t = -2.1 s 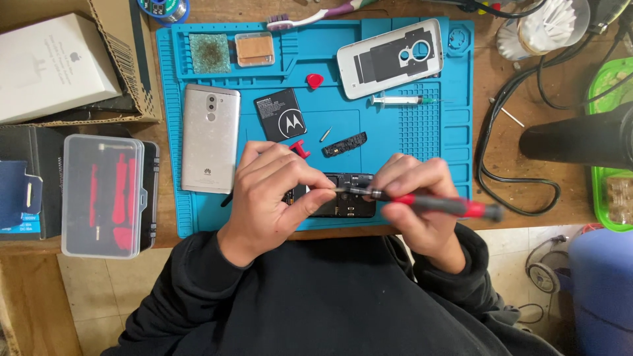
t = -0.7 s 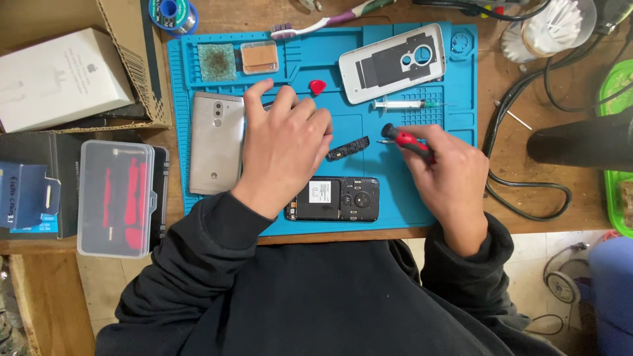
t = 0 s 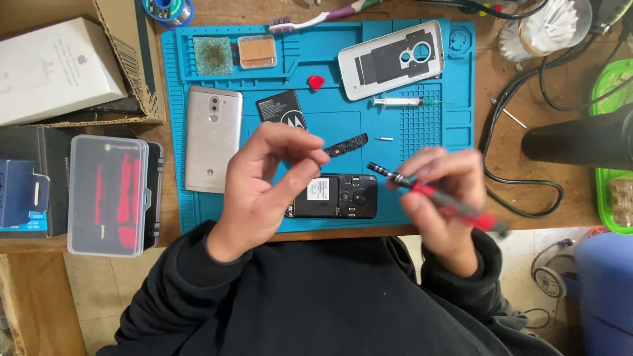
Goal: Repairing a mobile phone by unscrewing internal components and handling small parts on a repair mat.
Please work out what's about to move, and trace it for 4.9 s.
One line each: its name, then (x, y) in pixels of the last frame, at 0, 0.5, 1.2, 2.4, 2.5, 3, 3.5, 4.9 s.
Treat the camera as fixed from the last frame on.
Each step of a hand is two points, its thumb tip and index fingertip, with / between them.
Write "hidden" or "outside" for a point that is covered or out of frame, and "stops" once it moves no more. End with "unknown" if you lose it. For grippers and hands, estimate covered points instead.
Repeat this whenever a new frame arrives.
red and black precision screwdriver: (437, 198) (386, 215) (392, 212) (410, 179) (409, 176) (429, 156) (417, 167) (409, 161)
small silver screwdriver bit: hidden (317, 177) (323, 178) (338, 181) (337, 179) (351, 165) (342, 181) (333, 178)
left hand: (313, 162)/(317, 144) (304, 170)/(291, 148) (318, 180)/(307, 165) (342, 188)/(328, 188) (342, 187)/(327, 187) (236, 53)/outside (230, 30)/outside (302, 201)/(316, 180)
right hand: (408, 193)/(426, 178) (359, 218)/(381, 201) (365, 214)/(386, 197) (417, 194)/(483, 177) (412, 195)/(481, 168) (451, 159)/(503, 153) (436, 166)/(489, 157) (421, 159)/(475, 150)

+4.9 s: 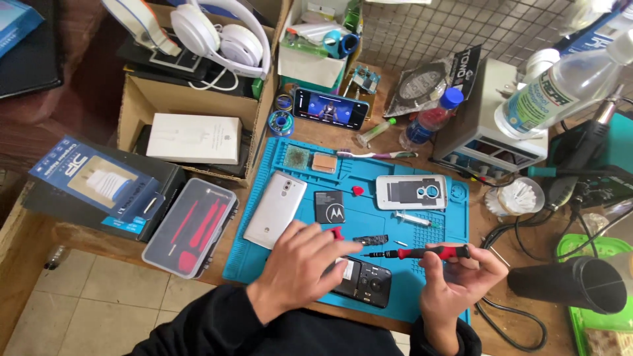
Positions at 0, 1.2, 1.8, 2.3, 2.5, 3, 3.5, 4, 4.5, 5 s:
red and black precision screwdriver: (423, 253) (386, 253) (371, 260) (382, 259) (389, 265) (388, 258) (392, 261) (392, 265) (395, 254) (398, 258)
small silver screwdriver bit: (364, 254) (331, 251) (339, 254) (339, 248) (348, 260) (342, 250) hidden hidden hidden hidden
left hand: (347, 258)/(359, 246) (326, 249)/(322, 254) (348, 257)/(345, 247) (343, 249)/(340, 242) (352, 265)/(350, 257) (342, 250)/(339, 252) (342, 255)/(336, 260) (346, 260)/(339, 266) (347, 258)/(343, 261) (347, 258)/(342, 262)
right hand: (432, 253)/(470, 254) (415, 256)/(439, 261) (377, 277)/(396, 264) (407, 264)/(406, 259) (433, 260)/(412, 260) (404, 269)/(408, 262) (417, 266)/(410, 261) (425, 268)/(409, 264) (416, 258)/(427, 247) (423, 257)/(427, 254)

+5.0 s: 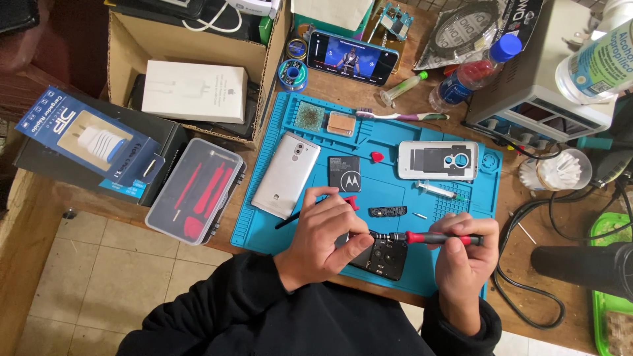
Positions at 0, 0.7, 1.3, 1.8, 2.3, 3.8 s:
right hand: (453, 237)/(457, 233) (456, 237)/(463, 234) (461, 237)/(467, 234) (461, 239)/(471, 237) (458, 247)/(461, 236) (474, 239)/(450, 216)

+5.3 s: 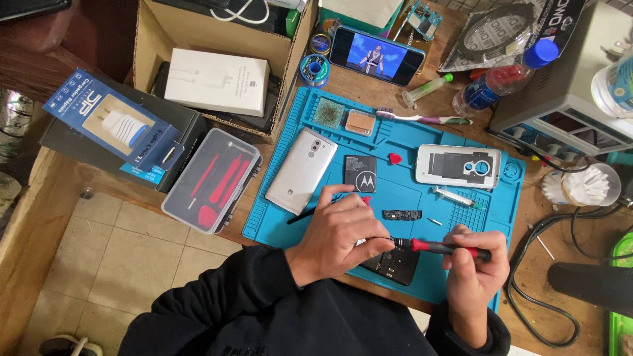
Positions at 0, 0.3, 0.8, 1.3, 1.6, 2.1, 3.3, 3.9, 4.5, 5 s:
red and black precision screwdriver: (435, 247) (438, 249) (440, 260) (439, 254) (437, 253) (436, 247) (448, 238) (437, 237) (435, 242) (431, 241)
right hand: (463, 251)/(460, 246) (498, 255)/(465, 246) (504, 271)/(463, 271) (506, 261)/(472, 274) (508, 260)/(472, 267) (500, 252)/(472, 246) (462, 245)/(503, 245) (470, 244)/(500, 244) (499, 244)/(497, 249) (493, 243)/(500, 249)

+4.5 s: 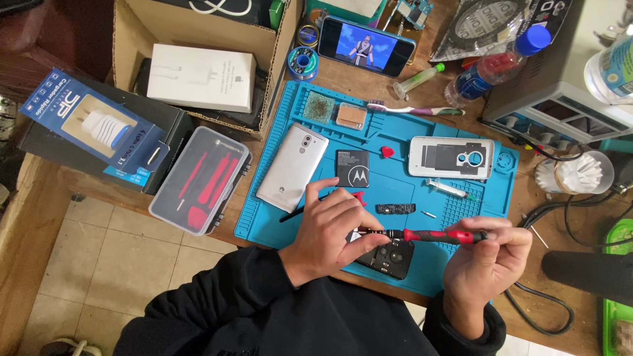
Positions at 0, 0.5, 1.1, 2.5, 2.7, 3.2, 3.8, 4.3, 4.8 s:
red and black precision screwdriver: (429, 236) (425, 236) (417, 242) (421, 244) (418, 244) (418, 241) (422, 238) (425, 239) (437, 242)
small silver screwdriver bit: (363, 230) (361, 228) (359, 235) (359, 238) (357, 237) (360, 235) (365, 224) (370, 226) (376, 226)
left hand: (388, 240)/(373, 230) (391, 240)/(375, 226) (389, 243)/(369, 241) (398, 250)/(389, 238) (397, 249)/(390, 238) (397, 245)/(391, 234) (396, 236)/(391, 224) (398, 237)/(396, 224) (391, 234)/(387, 222)
right hand: (493, 236)/(492, 241) (487, 236)/(495, 241) (454, 234)/(437, 227) (445, 233)/(455, 229) (439, 239)/(455, 227) (434, 237)/(448, 227) (435, 236)/(441, 230) (441, 235)/(446, 230) (459, 240)/(464, 235)

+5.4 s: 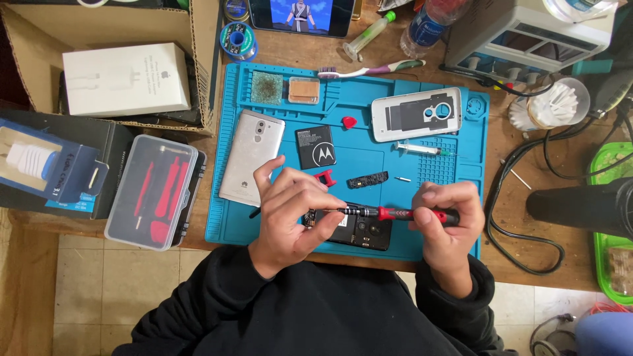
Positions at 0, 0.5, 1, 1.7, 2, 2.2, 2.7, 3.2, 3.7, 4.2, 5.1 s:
red and black precision screwdriver: (400, 215) (397, 216) (385, 214) (402, 216) (386, 217) (378, 226) (376, 222) (377, 223) (376, 223) (375, 222) (435, 206)
small silver screwdriver bit: (338, 210) (338, 213) (328, 211) (338, 215) (327, 206) (342, 209) (345, 206) (337, 204) (333, 203) (341, 209) (362, 197)
left hand: (346, 214)/(343, 206) (360, 225)/(354, 202) (357, 220)/(351, 205) (353, 220)/(347, 208) (342, 215)/(341, 202) (356, 219)/(353, 208) (357, 217)/(355, 206) (350, 213)/(346, 205) (342, 211)/(338, 202) (358, 220)/(354, 211) (350, 211)/(348, 173)
right hand: (420, 209)/(427, 201) (418, 213)/(427, 200) (398, 213)/(405, 204) (425, 212)/(432, 202) (391, 219)/(400, 214) (371, 233)/(367, 207) (367, 227)/(361, 208) (367, 226)/(361, 211) (365, 229)/(363, 213) (360, 231)/(361, 214) (459, 211)/(475, 200)

